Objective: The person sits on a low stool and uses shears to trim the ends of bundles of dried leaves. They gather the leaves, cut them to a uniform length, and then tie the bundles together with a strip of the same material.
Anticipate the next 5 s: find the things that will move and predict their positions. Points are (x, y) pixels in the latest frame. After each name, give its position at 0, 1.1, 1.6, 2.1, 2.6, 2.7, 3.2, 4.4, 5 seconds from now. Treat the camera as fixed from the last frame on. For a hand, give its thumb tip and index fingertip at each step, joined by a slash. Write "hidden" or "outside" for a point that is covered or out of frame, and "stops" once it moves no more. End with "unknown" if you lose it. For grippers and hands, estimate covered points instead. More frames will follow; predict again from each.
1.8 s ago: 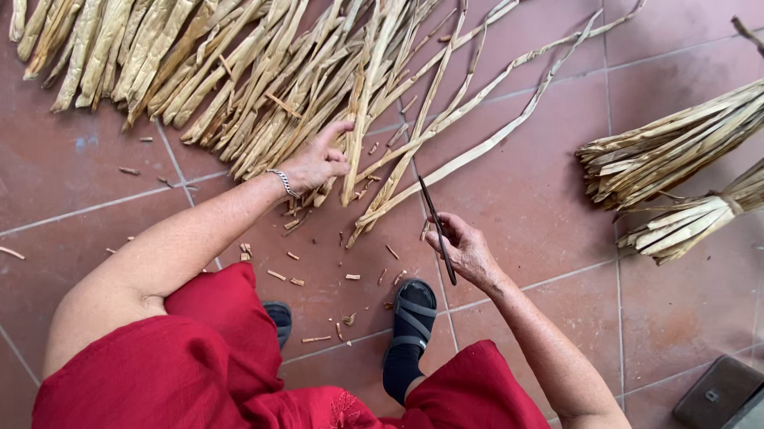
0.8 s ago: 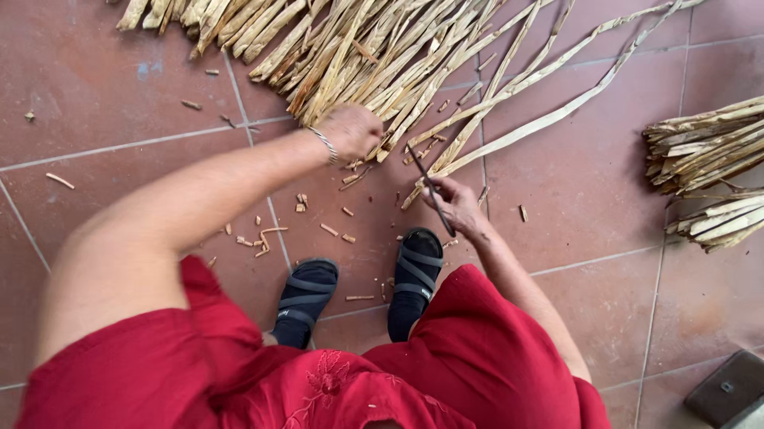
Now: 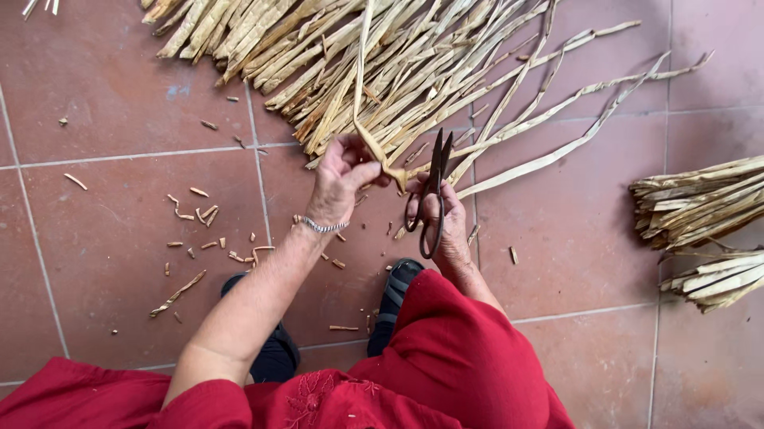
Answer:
black metal shears: (432, 193) (458, 214) (444, 209) (416, 220) (354, 268) (355, 272) (363, 282) (368, 270) (368, 270)
bundle of dried leaves: (516, 125) (516, 125) (516, 125) (516, 125) (516, 125) (516, 125) (516, 125) (522, 132) (501, 153)
long pale dried leaf: (359, 89) (338, 97) (330, 105) (322, 99) (355, 123) (348, 127) (344, 131) (325, 82) (348, 77)
left hand: (375, 166)/(367, 147) (402, 175)/(405, 169) (406, 184)/(409, 181) (381, 162)/(379, 153) (366, 227)/(369, 221) (385, 226)/(382, 217) (397, 219)/(392, 217) (400, 181)/(388, 164) (419, 166)/(423, 141)
right hand: (428, 196)/(423, 177) (433, 215)/(422, 183) (417, 218)/(415, 187) (394, 230)/(391, 226) (347, 289)/(350, 282) (348, 290)/(351, 283) (364, 277)/(368, 272) (467, 168)/(470, 168) (452, 179)/(440, 171)

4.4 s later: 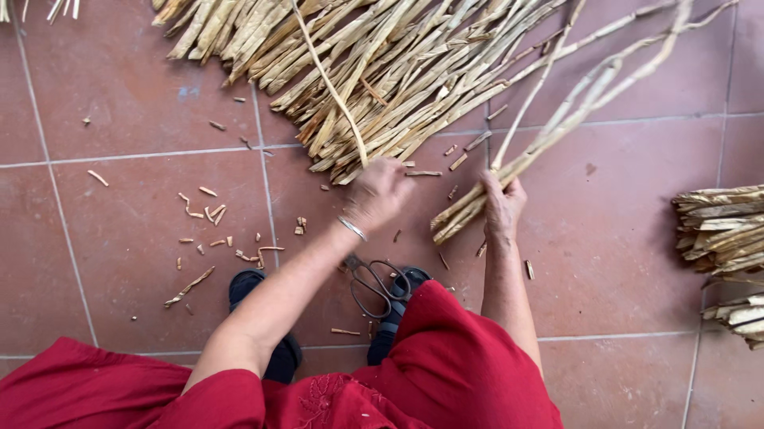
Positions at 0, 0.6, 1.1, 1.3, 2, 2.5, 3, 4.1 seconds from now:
bundle of dried leaves: (543, 137) (510, 165) (533, 167) (505, 169) (483, 141) (473, 154) (425, 151) (437, 22)
long pale dried leaf: (327, 81) (356, 74) hidden hidden hidden hidden hidden hidden
left hand: (410, 184)/(398, 166) (431, 169)/(435, 142) (382, 170)/(350, 109) (386, 184)/(366, 128) (402, 204)/(415, 155) (435, 171)/(412, 122) (421, 173)/(426, 141) (456, 104)/outside
right hand: (485, 171)/(490, 171) (465, 184)/(454, 175) (464, 191)/(464, 184) (446, 192)/(448, 181) (451, 166)/(444, 155) (430, 177)/(421, 170) (420, 175)/(412, 170) (433, 57)/outside

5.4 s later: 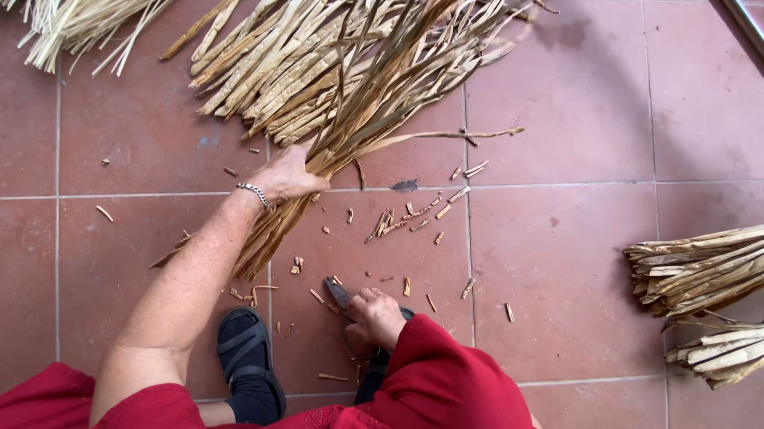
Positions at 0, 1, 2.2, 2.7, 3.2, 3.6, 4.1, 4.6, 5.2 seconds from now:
black metal shears: (349, 305) (419, 241) (412, 256) (462, 220) (471, 232) (460, 237) (435, 229) (484, 250) (524, 230)
bundle of dried leaves: (328, 149) (352, 203) (359, 212) (360, 216) (362, 216) (359, 213) (360, 220) (357, 213) (348, 219)
left hand: (326, 187)/(318, 152) (353, 235)/(353, 214) (359, 245)/(352, 231) (354, 247)/(344, 225) (356, 242)/(343, 221) (348, 237)/(337, 221) (336, 239)/(334, 223) (348, 247)/(343, 218) (341, 251)/(341, 224)
right hand: (348, 317)/(350, 307) (401, 256)/(426, 213) (399, 260)/(413, 231) (442, 225)/(471, 192) (466, 231)/(476, 205) (438, 244)/(467, 206) (416, 234)/(441, 203) (476, 253)/(478, 225) (529, 226)/(511, 209)

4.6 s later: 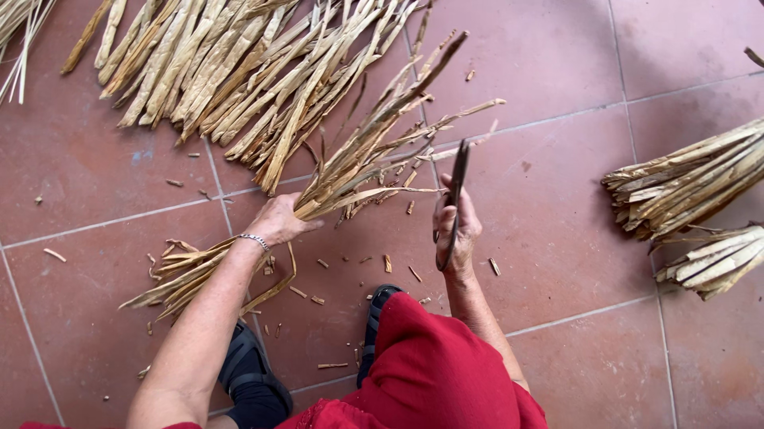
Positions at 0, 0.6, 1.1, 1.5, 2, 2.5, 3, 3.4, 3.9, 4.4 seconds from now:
black metal shears: (452, 203) (490, 173) (435, 201) (418, 208) (478, 211) (419, 183) (435, 199) (437, 217) (448, 213) (475, 164)
bundle of dried leaves: (325, 191) (316, 199) (310, 198) (307, 201) (286, 184) (281, 191) (279, 186) (273, 180) (272, 183) (281, 204)
left hand: (323, 227)/(313, 198) (316, 233)/(311, 205) (314, 232)/(311, 205) (315, 234)/(314, 208) (300, 208)/(292, 217) (293, 219)/(281, 230) (290, 210)/(276, 221) (286, 201)/(273, 213) (282, 208)/(269, 220) (280, 236)/(263, 245)
right hand: (446, 207)/(446, 177) (496, 168)/(478, 154) (422, 202)/(435, 178) (408, 203)/(409, 189) (489, 210)/(473, 185) (405, 188)/(422, 163) (419, 191)/(425, 181) (421, 224)/(439, 187) (443, 208)/(438, 193) (468, 162)/(470, 141)

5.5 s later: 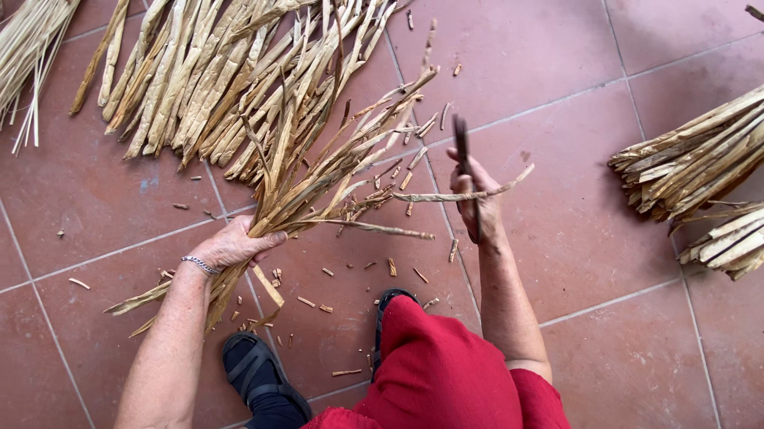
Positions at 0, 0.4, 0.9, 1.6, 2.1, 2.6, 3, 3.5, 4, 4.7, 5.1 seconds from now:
black metal shears: (466, 176) (450, 182) (449, 189) (421, 188) (422, 183) (420, 186) (420, 187) (416, 196) (470, 176) (434, 187) (433, 191)
bundle of dried leaves: (281, 210) (293, 217) (292, 215) (298, 221) (297, 222) (296, 223) (297, 224) (296, 228) (295, 218) (289, 215) (287, 220)
left hand: (287, 240)/(272, 248) (296, 242)/(293, 229) (295, 241)/(292, 226) (297, 248)/(292, 226) (297, 247)/(292, 228) (295, 250)/(289, 227) (297, 252)/(291, 227) (299, 253)/(290, 230) (294, 247)/(290, 231) (288, 245)/(282, 247) (290, 246)/(289, 242)
right hand: (456, 176)/(452, 150) (434, 181)/(442, 151) (433, 181)/(434, 162) (404, 187)/(410, 173) (402, 201)/(421, 161) (404, 209)/(418, 163) (403, 211)/(416, 164) (394, 202)/(403, 174) (454, 174)/(455, 163) (409, 203)/(428, 155) (414, 191)/(421, 170)

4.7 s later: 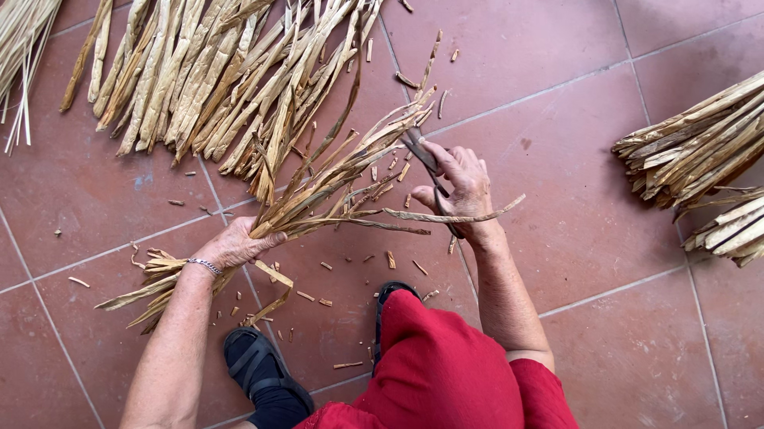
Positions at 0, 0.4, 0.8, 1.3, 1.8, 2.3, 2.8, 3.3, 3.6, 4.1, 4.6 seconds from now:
black metal shears: (432, 176) (432, 181) (443, 175) (425, 199) (392, 214) (444, 208) (486, 213) (483, 196) (494, 197) (603, 231) (523, 196)
bundle of dried leaves: (286, 209) (285, 213) (269, 212) (257, 191) (245, 178) (187, 137) (332, 51) (101, 255) (139, 259) (250, 227) (153, 260)
left hand: (286, 239)/(281, 241) (289, 240)/(287, 236) (276, 233)/(258, 249) (264, 203)/(262, 228) (268, 204)/(266, 203) (229, 118)/(223, 119) (371, 28)/(360, 21) (91, 224)/(82, 228) (100, 263)/(106, 260) (310, 224)/(305, 228) (109, 278)/(99, 270)
right hand: (407, 193)/(426, 144) (412, 181)/(419, 160) (426, 169)/(434, 153) (410, 204)/(423, 183) (383, 229)/(390, 197) (437, 213)/(450, 193) (476, 217)/(495, 200) (472, 200)/(488, 182) (485, 201)/(504, 183) (589, 227)/(614, 223) (510, 197)/(532, 184)

